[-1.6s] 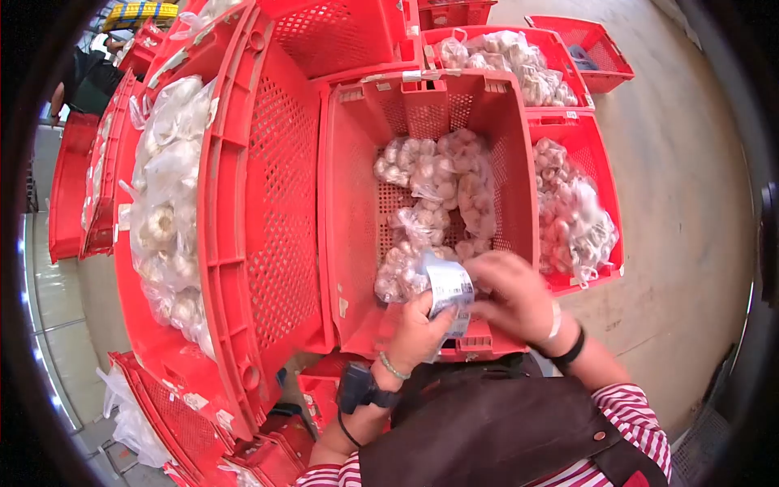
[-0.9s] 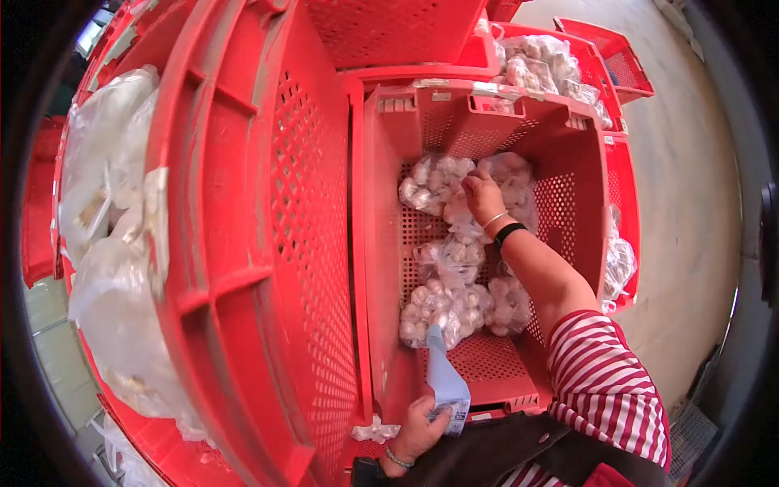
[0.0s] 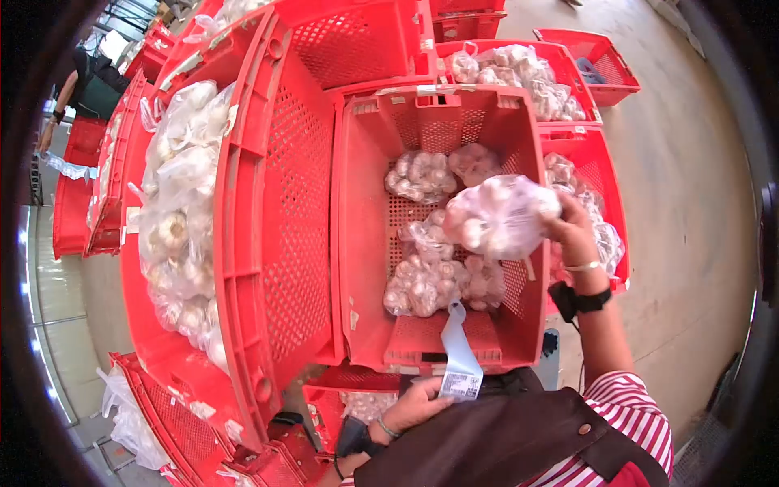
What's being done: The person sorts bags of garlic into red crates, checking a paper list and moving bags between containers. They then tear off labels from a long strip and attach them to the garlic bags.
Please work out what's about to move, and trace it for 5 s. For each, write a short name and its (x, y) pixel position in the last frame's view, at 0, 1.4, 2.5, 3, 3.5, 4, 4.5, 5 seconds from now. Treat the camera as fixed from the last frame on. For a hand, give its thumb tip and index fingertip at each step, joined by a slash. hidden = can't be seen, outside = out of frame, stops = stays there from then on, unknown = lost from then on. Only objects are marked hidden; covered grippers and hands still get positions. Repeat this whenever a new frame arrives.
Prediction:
strip of printed labels: (460, 365) (384, 308) (428, 353) (468, 349) (516, 342) (501, 327) (439, 321) (419, 333)
plastic bag of garlic: (427, 237) (427, 237) (422, 238) (516, 225) (630, 209) hidden hidden hidden
left hand: (454, 400)/(463, 386) (387, 314)/(388, 307) (424, 378)/(432, 373) unknown
right hand: (543, 215)/(541, 194) (392, 301)/(386, 292) (435, 228)/(443, 219) unknown

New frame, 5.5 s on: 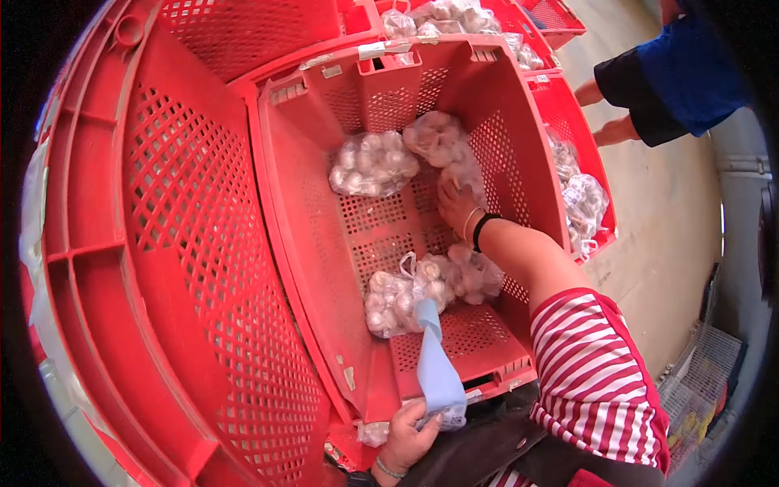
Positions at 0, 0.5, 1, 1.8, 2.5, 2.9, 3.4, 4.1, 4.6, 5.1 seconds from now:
strip of printed labels: (439, 384) (489, 413) (547, 406) (525, 442) (507, 422) (498, 455) (511, 411) (465, 399) (500, 444) (510, 412)
plastic bag of garlic: (464, 185) (481, 262) (663, 214) hidden hidden hidden hidden hidden hidden hidden
left hand: (440, 417)/(442, 405) (500, 445)/(501, 426) (551, 416)/(551, 401) (525, 434)/(529, 420) (492, 432)/(501, 418) (475, 445)/(510, 435) (505, 399)/(512, 407) (452, 389)/(468, 400) (501, 416)/(501, 376) (503, 403)/(500, 401)
right hand: (454, 220)/(445, 204) (483, 257)/(480, 243) (660, 249)/(681, 211) (550, 438)/(552, 441) (536, 351)/(527, 354) (561, 401)/(555, 405) (568, 404)/(557, 411) (519, 381)/(514, 387) (569, 418)/(558, 430) (580, 391)/(576, 357)

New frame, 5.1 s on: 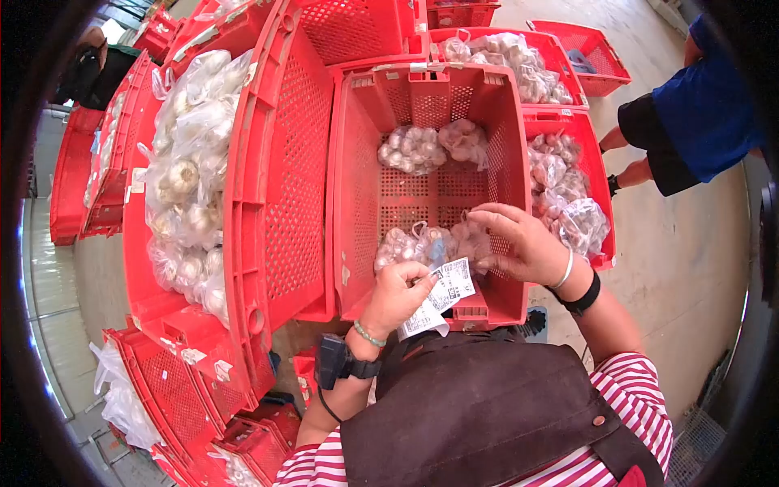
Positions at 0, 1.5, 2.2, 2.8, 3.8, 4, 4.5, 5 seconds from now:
strip of printed labels: (441, 295) (391, 259) (397, 250) (398, 278) (466, 308) (454, 317) (400, 265) (391, 278)
left hand: (435, 280)/(435, 282) (381, 252)/(384, 255) (383, 243)/(390, 248) (395, 285)/(401, 274) (454, 280)/(461, 286) (455, 289)/(459, 289) (395, 263)/(401, 259) (381, 274)/(388, 272)
right hand: (484, 268)/(472, 221) (465, 126)/(474, 130) (452, 139)/(463, 124) (454, 162)/(452, 158) (505, 296)/(499, 273) (474, 291)/(465, 277) (423, 206)/(422, 204) (423, 148)/(422, 139)

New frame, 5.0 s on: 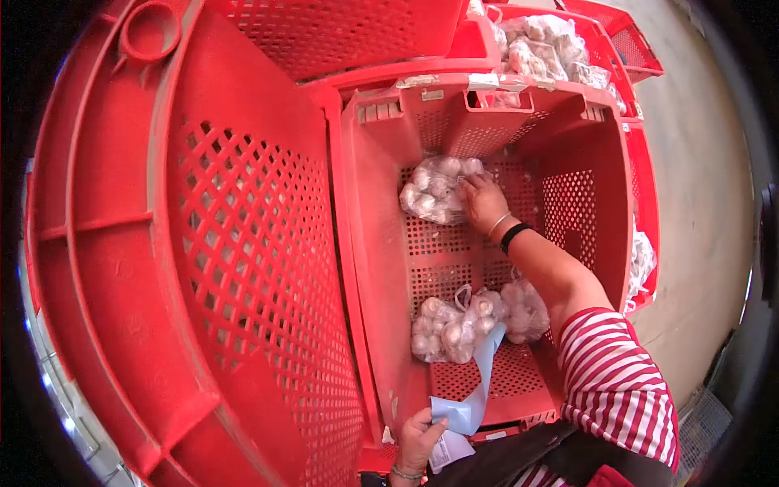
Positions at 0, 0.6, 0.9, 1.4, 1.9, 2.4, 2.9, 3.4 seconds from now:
strip of printed labels: (456, 422) (463, 441) (504, 485) (594, 474) outside outside (552, 468) (570, 461)
light blue backing paper strip: hidden hidden hidden hidden (641, 414) (585, 425) (561, 433) hidden
plastic bag of garlic: (441, 190) (479, 258) (665, 322) hidden hidden hidden hidden hidden
left hand: (444, 420)/(450, 412) (455, 437)/(461, 426) (498, 480)/(507, 465) (603, 472)/(606, 460) outside outside (554, 473)/(556, 458) (567, 466)/(569, 458)
right hand: (468, 195)/(465, 180) (496, 263)/(503, 241) (708, 335)/(703, 312) (615, 457)/(609, 444) (672, 404)/(683, 387) (605, 459)/(610, 455) (549, 462)/(548, 458) (588, 455)/(599, 449)

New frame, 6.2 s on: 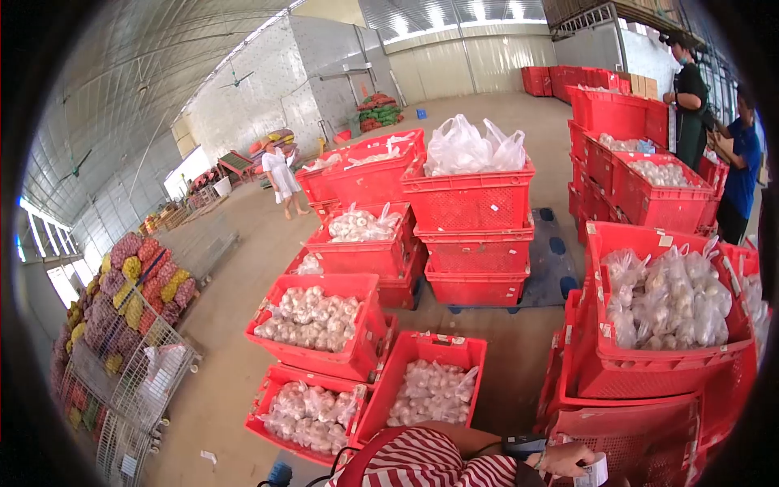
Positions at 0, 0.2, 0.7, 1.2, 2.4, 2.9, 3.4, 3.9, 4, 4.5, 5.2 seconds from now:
strip of printed labels: (592, 471) (592, 457) (584, 444) (578, 455) hidden (536, 427) (535, 425) hidden hidden hidden hidden
left hand: (578, 475)/(583, 475) (588, 462)/(593, 460) (590, 435)/(600, 416) (586, 450)/(580, 450) (538, 407)/(541, 404) (541, 420)/(536, 420) (537, 422)/(526, 417) (533, 416)/(523, 416) (534, 417)/(526, 417) (537, 418)/(526, 419) (535, 427)/(525, 427)
right hand: outside/(624, 479) (586, 469)/(600, 454) (590, 450)/(594, 450) (591, 459)/(597, 455) (559, 463)/(559, 461) (559, 455)/(556, 460) (568, 455)/(576, 454) (569, 457)/(571, 461) (560, 453)/(561, 455) (581, 451)/(590, 455) (567, 450)/(569, 448)

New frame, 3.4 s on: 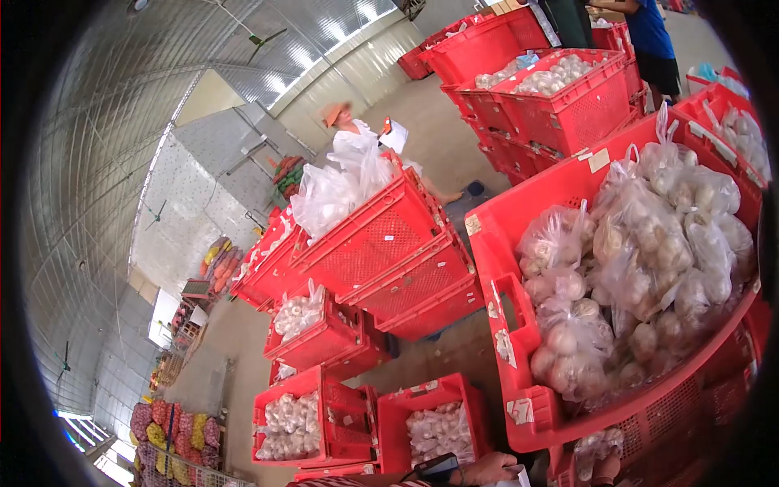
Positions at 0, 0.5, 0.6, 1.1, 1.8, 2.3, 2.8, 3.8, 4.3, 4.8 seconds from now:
strip of printed labels: (517, 478) hidden hidden hidden hidden outside outside outside outside outside
plastic bag of garlic: (598, 450) (599, 452) (597, 450) (600, 450) (596, 458) outside hidden hidden hidden hidden
left hand: (518, 474)/(502, 474) (511, 471)/(500, 473) (512, 471)/(503, 473) (513, 474)/(502, 478) outside outside/(520, 485) outside outside outside outside
right hand: (603, 453)/(613, 445) (605, 455)/(610, 455) (594, 453)/(598, 452) (616, 444)/(631, 439) (598, 449)/(601, 444) outside unknown

